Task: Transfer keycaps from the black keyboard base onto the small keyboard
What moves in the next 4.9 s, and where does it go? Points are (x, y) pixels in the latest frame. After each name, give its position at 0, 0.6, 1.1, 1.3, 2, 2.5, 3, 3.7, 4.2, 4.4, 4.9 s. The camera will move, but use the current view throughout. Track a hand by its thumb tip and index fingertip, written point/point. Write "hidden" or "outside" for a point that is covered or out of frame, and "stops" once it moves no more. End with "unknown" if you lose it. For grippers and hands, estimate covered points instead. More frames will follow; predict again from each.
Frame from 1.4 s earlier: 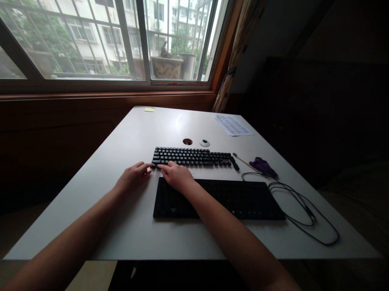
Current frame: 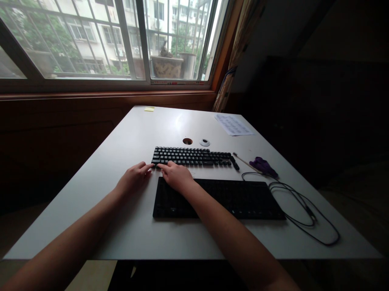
wire keycap puller: hidden hidden hidden hidden hidden hidden hidden hidden (192, 201) (176, 199) (189, 198)
left hand: (150, 171)/(154, 166) (148, 171)/(154, 163) (148, 171)/(151, 163) (148, 171)/(151, 163) (149, 171)/(153, 166) (149, 172)/(154, 164) (149, 171)/(153, 163) (159, 189)/(162, 186) stops
right hand: (163, 171)/(159, 164) (163, 172)/(159, 164) (163, 172)/(159, 165) (163, 172)/(159, 165) (163, 172)/(159, 165) (163, 172)/(159, 165) (163, 171)/(160, 160) (186, 181)/(181, 192) (183, 198)/(187, 204) (170, 204)/(176, 209) (190, 187)/(191, 195)

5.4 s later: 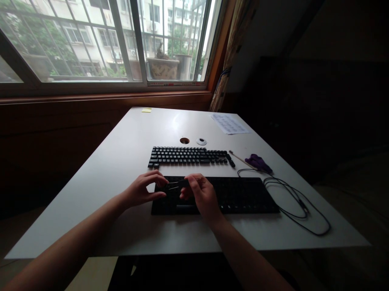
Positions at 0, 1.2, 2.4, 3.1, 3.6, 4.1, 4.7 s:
small black keycap: (164, 188) (150, 170) (160, 180) (164, 170) stops
wire keycap puller: (179, 185) (180, 187) (173, 183) (172, 173) (168, 170) (168, 172) (168, 174)
left hand: (164, 195)/(168, 184) (150, 175)/(149, 168) (157, 185)/(158, 179) (155, 176)/(154, 172) (150, 172)/(151, 171) (149, 173)/(151, 172) (150, 175)/(152, 175)
right hand: (192, 178)/(188, 180) (195, 176)/(191, 183) (167, 184)/(166, 181) (167, 173)/(167, 171) (166, 170)/(167, 168) (166, 173)/(164, 168) (166, 173)/(163, 170)

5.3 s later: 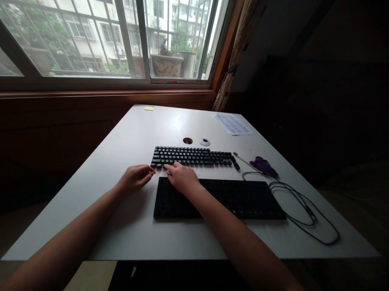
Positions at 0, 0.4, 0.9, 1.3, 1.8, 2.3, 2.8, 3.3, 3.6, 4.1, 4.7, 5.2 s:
left hand: (153, 174)/(154, 175) (153, 175)/(154, 175) (154, 175)/(159, 165) (154, 176)/(159, 165) (153, 175)/(159, 165) (153, 175)/(159, 165) (153, 175)/(159, 165) (153, 176)/(159, 164) (153, 175)/(159, 165) (153, 175)/(159, 165) (153, 176)/(158, 163) (149, 168)/(149, 165)
right hand: (168, 173)/(165, 166) (168, 173)/(164, 166) (168, 174)/(164, 166) (168, 173)/(164, 166) (168, 173)/(164, 165) (167, 173)/(164, 165) (168, 173)/(165, 165) (168, 173)/(165, 164) (168, 173)/(165, 164) (168, 173)/(164, 164) (168, 174)/(165, 163) (178, 163)/(174, 161)

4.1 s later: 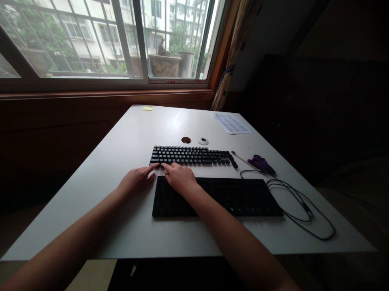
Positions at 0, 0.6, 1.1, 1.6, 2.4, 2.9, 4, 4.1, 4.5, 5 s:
black spacebar keycap: (185, 209) (185, 209) (185, 209) (185, 209) (185, 209) (195, 211) stops
wire keycap puller: hidden hidden hidden hidden (230, 209) hidden (210, 208) hidden hidden hidden
left hand: (152, 175)/(157, 164) (152, 175)/(157, 163) (147, 168)/(148, 164) (157, 184)/(158, 185) (157, 184)/(158, 186) (179, 218)/(178, 208) (179, 214)/(178, 209) stops
right hand: (166, 173)/(163, 164) (166, 173)/(163, 162) (176, 162)/(172, 160) (185, 183)/(187, 191) (245, 199)/(241, 204) (211, 213)/(209, 208) stops

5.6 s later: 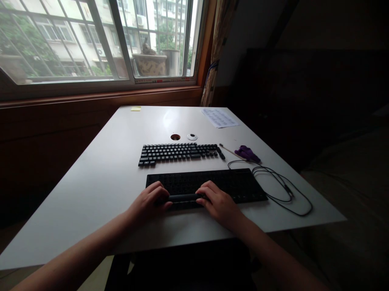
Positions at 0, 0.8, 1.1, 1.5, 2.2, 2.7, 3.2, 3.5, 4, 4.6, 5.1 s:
black spacebar keycap: (182, 197) (171, 169) (171, 166) (170, 166) (170, 164) (168, 164) (164, 160) (164, 159) (164, 158) (164, 159) (165, 162)
wire keycap puller: hidden hidden hidden hidden (185, 170) (180, 174) (176, 173) (176, 173) (177, 170) (179, 163) (178, 164)
left hand: (169, 201)/(167, 198) (150, 177)/(149, 171) (150, 180)/(154, 178) (163, 183)/(166, 173) (166, 182)/(167, 172) (168, 182)/(169, 169) (166, 182)/(165, 168) (166, 181)/(165, 167) (164, 181)/(167, 168) (162, 180)/(169, 176) (162, 180)/(169, 176)
right hand: (200, 199)/(198, 195) (185, 170)/(185, 167) (182, 167)/(184, 166) (181, 168)/(182, 166) (185, 166)/(180, 164) (174, 173)/(174, 164) (169, 173)/(171, 161) (169, 173)/(171, 160) (171, 167)/(172, 159) (177, 165)/(175, 159) (177, 165)/(176, 163)

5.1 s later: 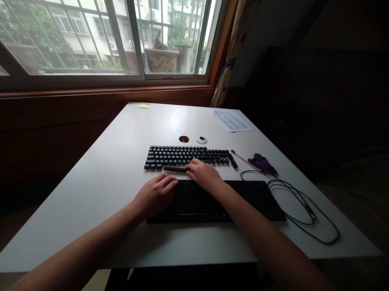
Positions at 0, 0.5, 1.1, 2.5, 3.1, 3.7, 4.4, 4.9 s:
left hand: (173, 190)/(180, 185) (176, 189)/(179, 175) (178, 191)/(178, 175) (178, 191)/(178, 174) (178, 191)/(178, 174) (172, 184)/(174, 173) (151, 168)/(154, 166) (152, 168)/(154, 166)

